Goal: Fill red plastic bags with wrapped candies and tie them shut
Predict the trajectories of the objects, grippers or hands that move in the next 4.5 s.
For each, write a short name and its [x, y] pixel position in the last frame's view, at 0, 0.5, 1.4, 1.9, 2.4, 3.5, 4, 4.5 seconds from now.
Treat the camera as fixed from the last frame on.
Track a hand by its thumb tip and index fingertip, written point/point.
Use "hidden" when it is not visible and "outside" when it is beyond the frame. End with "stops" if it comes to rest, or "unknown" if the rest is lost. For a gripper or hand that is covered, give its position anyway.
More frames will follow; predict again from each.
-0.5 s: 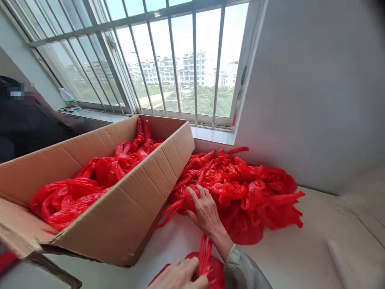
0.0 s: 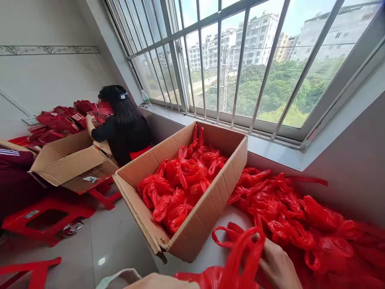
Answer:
knotted red plastic bag: hidden [102, 173] [169, 198] [166, 196] [163, 194] hidden hidden hidden
knotted red plastic bag: [253, 261] outside [184, 211] [179, 210] [173, 216] stops
knotted red plastic bag: hidden hidden hidden hidden [243, 185] [155, 144] [162, 170] [161, 167]
right hand: [257, 255]/[250, 242] outside [187, 200]/[189, 195] [172, 204]/[176, 196] [244, 187]/[245, 172] [141, 137]/[160, 137] [173, 140]/[180, 147] [163, 148]/[165, 152]

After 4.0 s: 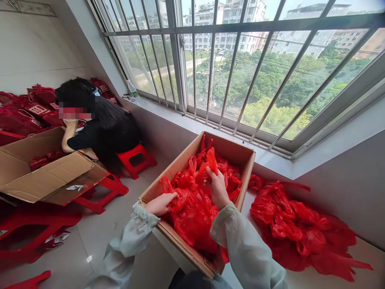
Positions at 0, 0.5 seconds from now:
knotted red plastic bag: [200, 197] [186, 187]
left hand: [182, 206]/[181, 202] [185, 214]/[187, 209]
right hand: [206, 167]/[208, 169] [185, 167]/[187, 170]

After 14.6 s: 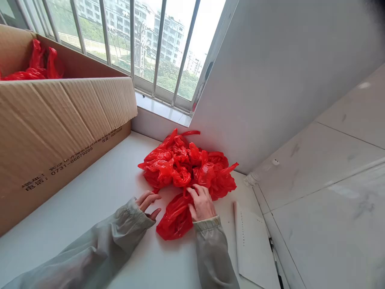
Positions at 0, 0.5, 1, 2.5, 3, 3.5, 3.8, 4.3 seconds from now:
crumpled red plastic bag: [176, 218] [177, 222] [190, 218] [210, 215] stops
red plastic bag of wrapped candies: [182, 176] [182, 176] [193, 181] [151, 217] [147, 225] [144, 229] [148, 230] [158, 220]
left hand: [160, 202]/[158, 197] [172, 173]/[166, 156] [190, 181]/[188, 162] [123, 217]/[133, 208] [134, 229]/[146, 212] [138, 223]/[149, 209] [146, 219]/[150, 214] unknown
right hand: [193, 202]/[187, 188] [190, 207]/[185, 199] [204, 210]/[197, 205] [185, 192]/[180, 190] [168, 216]/[165, 209] [164, 218]/[160, 209] [160, 222]/[158, 211] [190, 206]/[185, 204]

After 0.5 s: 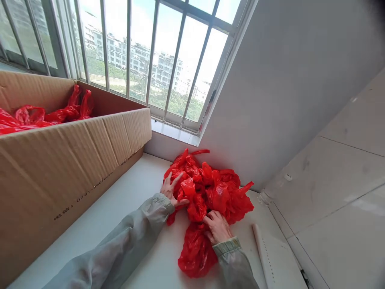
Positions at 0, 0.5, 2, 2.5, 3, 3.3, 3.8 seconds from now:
crumpled red plastic bag: [197, 250] [209, 246] [232, 241] stops
red plastic bag of wrapped candies: [192, 199] [209, 201] [170, 244] [167, 254] [165, 259] [168, 261] [176, 248]
left hand: [188, 192]/[181, 176] [206, 200]/[202, 180] [148, 243]/[155, 234] [158, 258]/[169, 237] [162, 250]/[172, 234] [169, 246]/[172, 240] unknown
right hand: [208, 232]/[202, 222] [223, 235]/[215, 228] [206, 213]/[200, 211] [189, 242]/[185, 234] [186, 244]/[180, 234] [183, 249]/[179, 236] [211, 230]/[204, 228]

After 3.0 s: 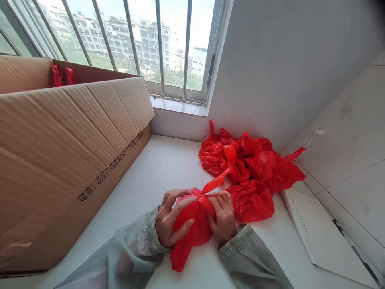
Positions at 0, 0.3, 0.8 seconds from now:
red plastic bag of wrapped candies: [192, 222] [196, 224] [201, 212]
right hand: [210, 208]/[203, 200] [208, 213]/[203, 202] [234, 193]/[226, 192]

